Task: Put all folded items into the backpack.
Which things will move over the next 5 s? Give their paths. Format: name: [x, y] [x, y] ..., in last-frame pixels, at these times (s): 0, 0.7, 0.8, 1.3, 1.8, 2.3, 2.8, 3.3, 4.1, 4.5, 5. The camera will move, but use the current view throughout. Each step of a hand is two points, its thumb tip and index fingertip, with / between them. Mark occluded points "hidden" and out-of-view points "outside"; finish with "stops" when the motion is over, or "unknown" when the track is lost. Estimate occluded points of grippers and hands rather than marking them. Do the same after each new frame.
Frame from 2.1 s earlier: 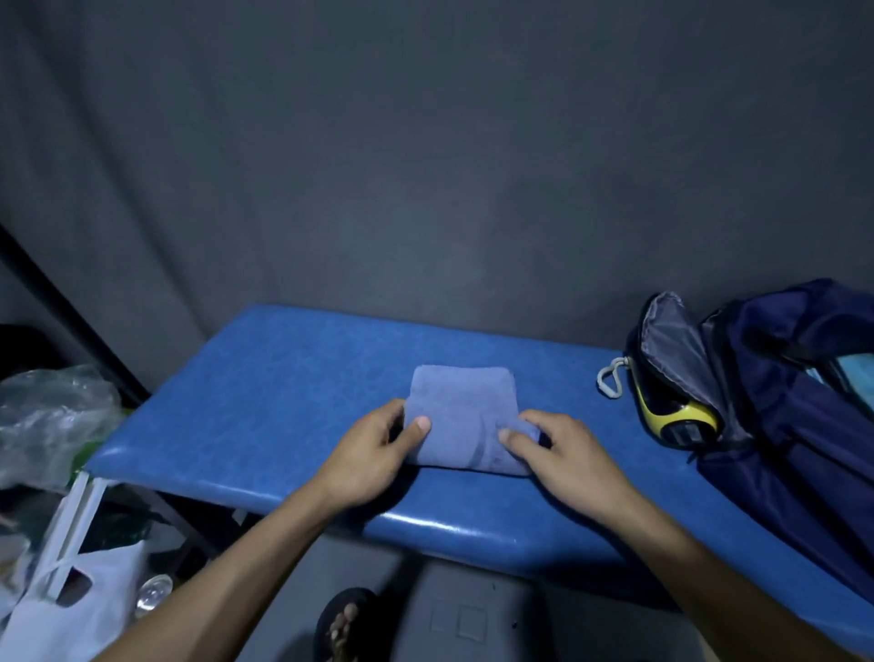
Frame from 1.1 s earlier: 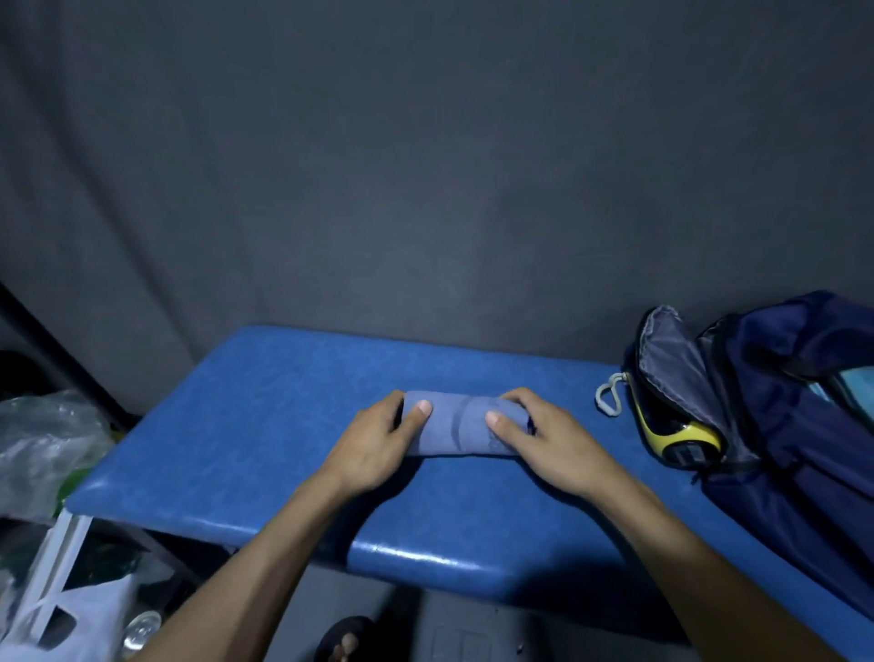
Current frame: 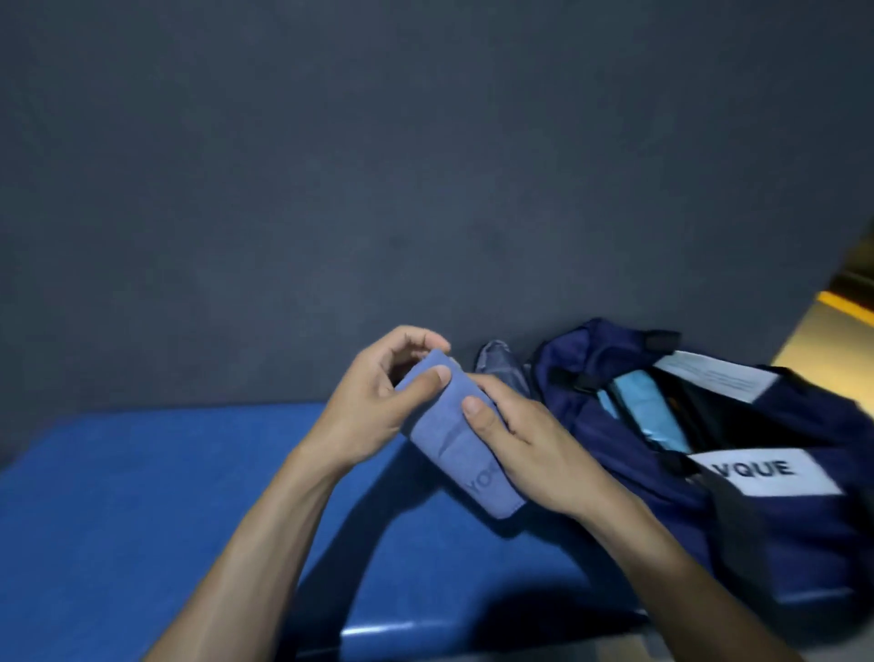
gray-blue towel: [462, 437] [825, 445] [825, 454] [812, 467] [777, 425] [773, 446] [759, 433] [766, 438] stops
navy duffel bag: [710, 471] [710, 471] [702, 468] [693, 470] [694, 464] [707, 474] [695, 471] [713, 472] [708, 462] [680, 475] [662, 482]
yellow and black water bottle: [511, 451] [511, 451] [511, 451] [511, 451] [511, 451] [511, 451] [511, 451] [511, 451] [500, 418] [389, 377] [497, 382]
left hand: [445, 371]/[447, 355] [749, 398]/[735, 408] [735, 415]/[714, 415] [725, 437]/[728, 387] [722, 434]/[728, 395] [722, 436]/[725, 397] [723, 437]/[727, 399] [596, 376]/[618, 377] [524, 427]/[500, 429] [392, 375]/[395, 393] [419, 386]/[430, 386]
right hand: [465, 397]/[450, 388] [836, 421]/[826, 440] [842, 427]/[820, 438] [806, 436]/[794, 434] [784, 416]/[773, 407] [796, 443]/[782, 419] [763, 436]/[749, 409] [676, 369]/[655, 365] [519, 399]/[519, 408] [440, 443]/[433, 422] [476, 376]/[488, 364]

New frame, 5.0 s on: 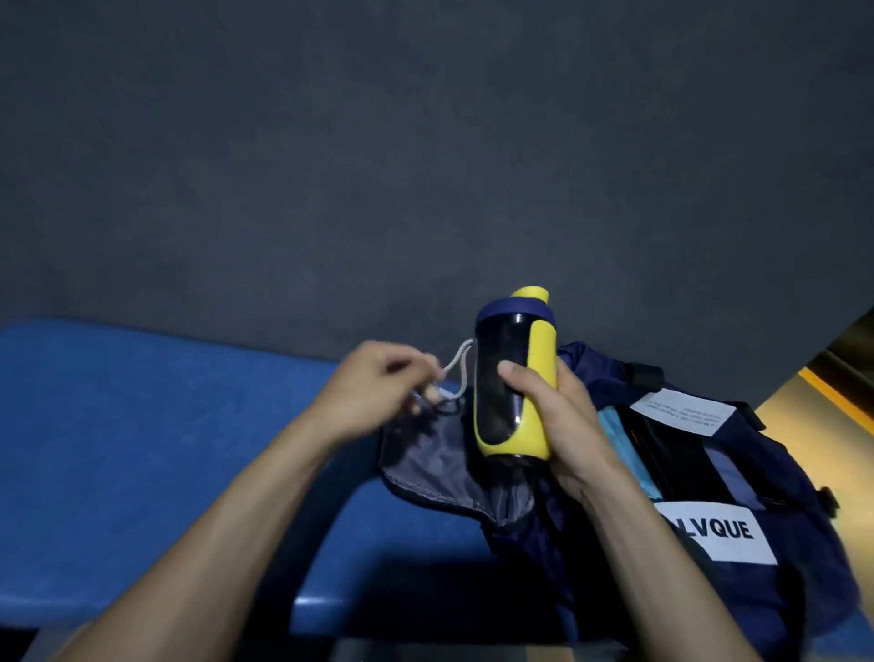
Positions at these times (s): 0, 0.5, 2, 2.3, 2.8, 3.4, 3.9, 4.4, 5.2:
navy duffel bag: [669, 512] [658, 513] [676, 525] [670, 518] [712, 538] [614, 508] [637, 501] [676, 514] [719, 532]
yellow and black water bottle: [515, 379] [484, 417] hidden hidden [545, 476] stops
left hand: [432, 367]/[444, 369] [454, 429]/[479, 440] [497, 381]/[498, 372] [535, 452]/[538, 420] [539, 419]/[553, 418] [752, 474]/[747, 480] [826, 487]/[813, 490] [672, 416]/[652, 424] [589, 376]/[565, 382]
right hand: [498, 369]/[507, 359] [454, 411]/[517, 334] [511, 442]/[504, 444] [604, 424]/[599, 401] [713, 444]/[697, 429] [806, 508]/[827, 536] [839, 492]/[859, 535] [837, 470]/[843, 463] [691, 432]/[685, 425]

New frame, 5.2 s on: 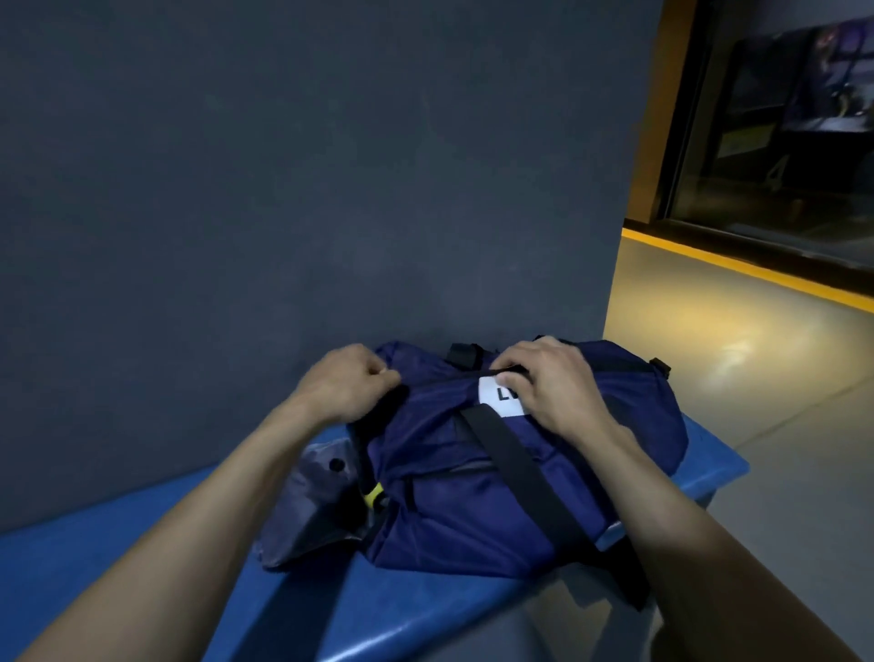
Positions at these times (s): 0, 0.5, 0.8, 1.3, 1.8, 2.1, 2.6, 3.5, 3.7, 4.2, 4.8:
navy duffel bag: [512, 457] [513, 455] [499, 458] [493, 454] [484, 457] [482, 461] [480, 455] [479, 459] [473, 460] stops
left hand: [390, 374]/[362, 393] [268, 483]/[247, 496] [279, 427]/[299, 421] [373, 565]/[354, 563] [360, 531]/[345, 561] [360, 566]/[357, 535] [379, 541]/[359, 540] [363, 550]/[336, 557] [374, 554]/[356, 548] [374, 553]/[359, 540] [390, 462]/[365, 474]
right hand: [501, 376]/[495, 372] [399, 404]/[388, 398] [354, 446]/[338, 446] [357, 473]/[351, 482] [339, 568]/[355, 533] [338, 532]/[364, 530] [337, 527]/[363, 526] [342, 543]/[371, 528] [331, 535]/[363, 514] [325, 524]/[367, 509] [349, 436]/[372, 436]

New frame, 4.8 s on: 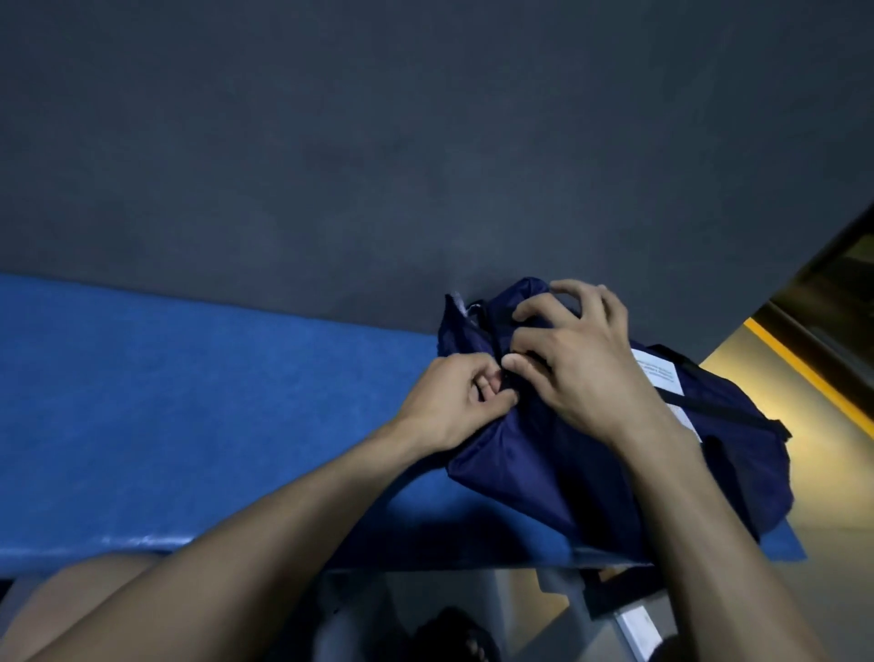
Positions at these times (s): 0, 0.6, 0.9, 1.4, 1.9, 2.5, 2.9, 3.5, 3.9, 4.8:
navy duffel bag: [621, 430] [628, 429] [628, 427] [631, 428] [632, 434] [630, 426] [622, 422] [417, 395] [413, 408] [371, 403]
left hand: [518, 396]/[493, 395] [508, 335]/[503, 329] [502, 306]/[493, 308] [466, 308]/[460, 318] [463, 292]/[452, 309] [526, 351]/[481, 367] [473, 315]/[457, 361] [222, 257]/[214, 259] [275, 287]/[255, 317] [554, 402]/[531, 399]
right hand: [509, 354]/[520, 364] [499, 313]/[502, 327] [494, 336]/[514, 341] [511, 338]/[530, 343] [492, 304]/[503, 312] [502, 294]/[501, 305] [509, 418]/[539, 427] [249, 347]/[292, 371] [443, 391]/[470, 408] [569, 398]/[560, 390]

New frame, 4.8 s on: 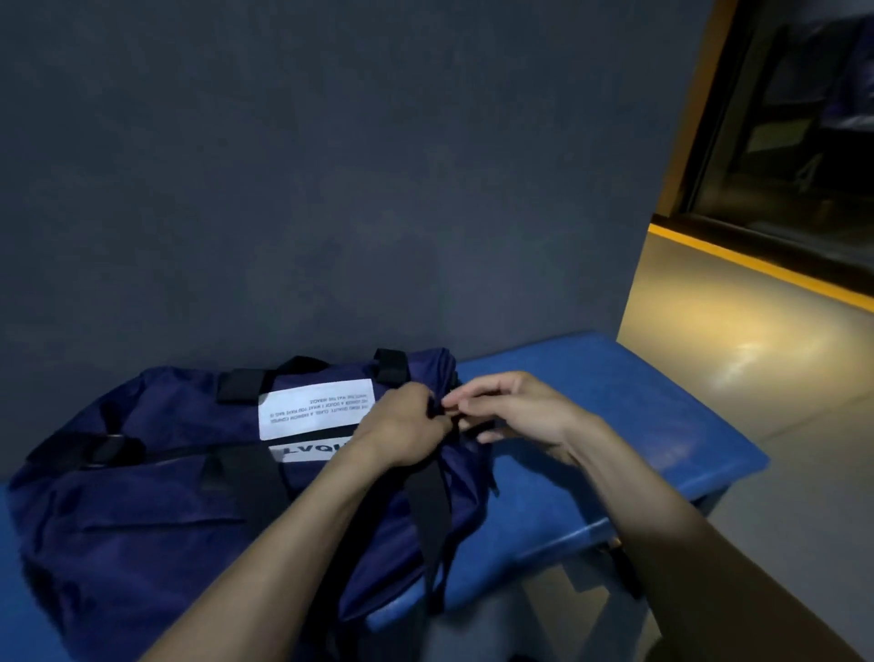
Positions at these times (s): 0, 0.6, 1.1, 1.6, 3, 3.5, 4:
navy duffel bag: [259, 498] [262, 497] [265, 501] [297, 507] [264, 505] [271, 518] [271, 513]
left hand: [453, 418]/[429, 424] [454, 392]/[430, 405] [472, 452]/[448, 389] [381, 424]/[393, 406] [14, 400]/[22, 448] [77, 450]/[41, 490] [169, 451]/[161, 410]
right hand: [459, 410]/[447, 407] [472, 472]/[479, 461] [506, 392]/[504, 395] [465, 373]/[466, 379] [391, 328]/[390, 355] [373, 359]/[382, 381] [299, 393]/[306, 357]

